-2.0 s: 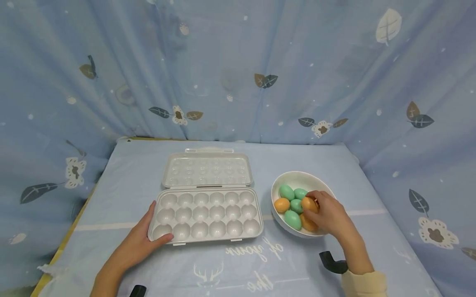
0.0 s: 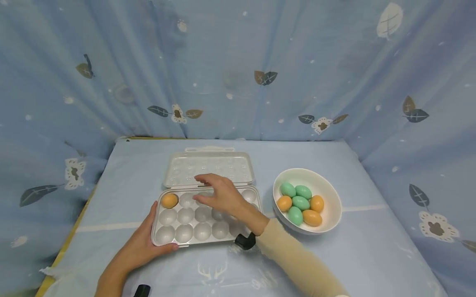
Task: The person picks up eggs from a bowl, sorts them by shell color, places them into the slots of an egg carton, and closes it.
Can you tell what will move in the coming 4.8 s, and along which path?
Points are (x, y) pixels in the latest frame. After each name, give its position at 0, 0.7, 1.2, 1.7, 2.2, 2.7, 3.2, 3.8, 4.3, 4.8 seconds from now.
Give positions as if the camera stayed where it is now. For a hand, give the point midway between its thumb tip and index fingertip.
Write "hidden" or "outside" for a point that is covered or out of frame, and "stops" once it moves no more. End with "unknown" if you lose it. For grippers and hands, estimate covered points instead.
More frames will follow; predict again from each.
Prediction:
orange egg: (284, 203) (284, 203) (284, 203) (278, 183) (216, 180) (185, 197) stops
orange egg: (317, 204) (317, 204) (317, 204) (317, 204) (317, 204) (317, 204) (317, 204) (317, 203) (317, 202) (311, 193)
right hand: (192, 189) (279, 191) (280, 206) (272, 185) (211, 183) (181, 199) (202, 187) (276, 173) (315, 197) (309, 191)

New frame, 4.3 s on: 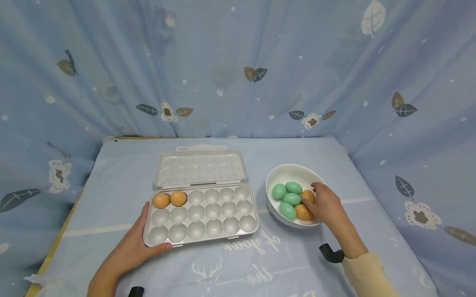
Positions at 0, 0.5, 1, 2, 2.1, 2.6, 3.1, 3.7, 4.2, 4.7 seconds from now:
orange egg: (308, 197) (302, 188) (257, 171) (196, 197) stops
orange egg: (304, 212) (304, 212) (304, 212) (304, 212) (304, 212) (304, 212) (304, 212) (306, 202) (279, 178) (220, 191)
right hand: (307, 192) (301, 186) (255, 169) (193, 198) (196, 196) (243, 182) (295, 187) (304, 200) (275, 178) (216, 193)

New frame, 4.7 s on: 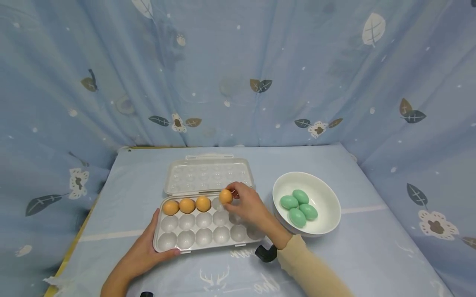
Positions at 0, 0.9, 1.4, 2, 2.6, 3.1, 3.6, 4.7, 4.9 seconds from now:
orange egg: (226, 196) (218, 202) stops
green egg: (289, 202) (289, 202) (289, 202) (281, 201) (266, 188) (192, 212) (169, 222) stops
right hand: (223, 199) (239, 188) (278, 187) (278, 202) (261, 188) (186, 214) (164, 223) (275, 192) (288, 197)

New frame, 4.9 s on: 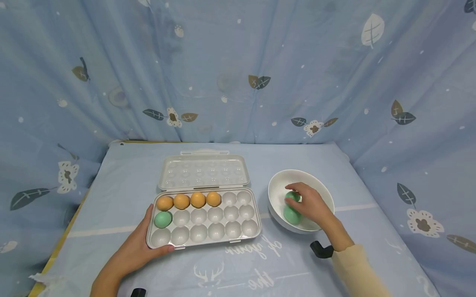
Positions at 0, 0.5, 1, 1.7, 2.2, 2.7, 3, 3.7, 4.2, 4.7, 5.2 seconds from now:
green egg: (292, 197) (282, 197) (276, 185) (192, 208) (181, 218) stops
green egg: (306, 205) (306, 205) (306, 205) (306, 205) (306, 205) (306, 205) (297, 202) (287, 200) (276, 195) (263, 184) (208, 206)
right hand: (283, 195) (279, 198) (268, 187) (187, 210) (178, 217) (214, 193) (254, 186) (286, 197) (272, 197) (257, 184) (201, 209)

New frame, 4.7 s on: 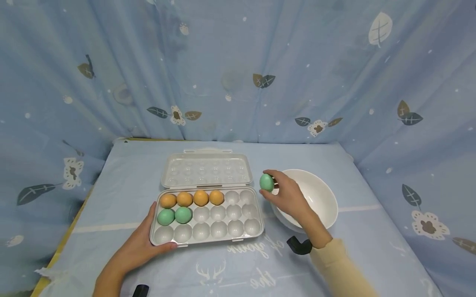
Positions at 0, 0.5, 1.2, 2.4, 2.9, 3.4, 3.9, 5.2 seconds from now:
green egg: (267, 183) (211, 205) (202, 213) stops
green egg: (300, 213) (300, 213) (300, 213) (300, 213) (297, 213) (277, 188) (227, 205) (217, 213)
right hand: (260, 183) (204, 207) (198, 211) (294, 200) (288, 212) (269, 187) (220, 202) (239, 155)

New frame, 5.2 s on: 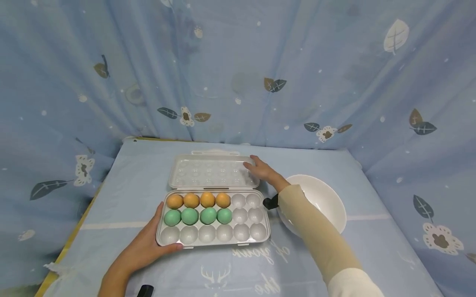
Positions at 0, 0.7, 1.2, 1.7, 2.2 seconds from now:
white plastic egg carton with hinged lid: (214, 202) (216, 202) (213, 216) stops
left hand: (172, 221) (172, 221) (166, 223) (179, 225) (191, 233)
right hand: (247, 158) (265, 153) (246, 204) (225, 230) (222, 232)

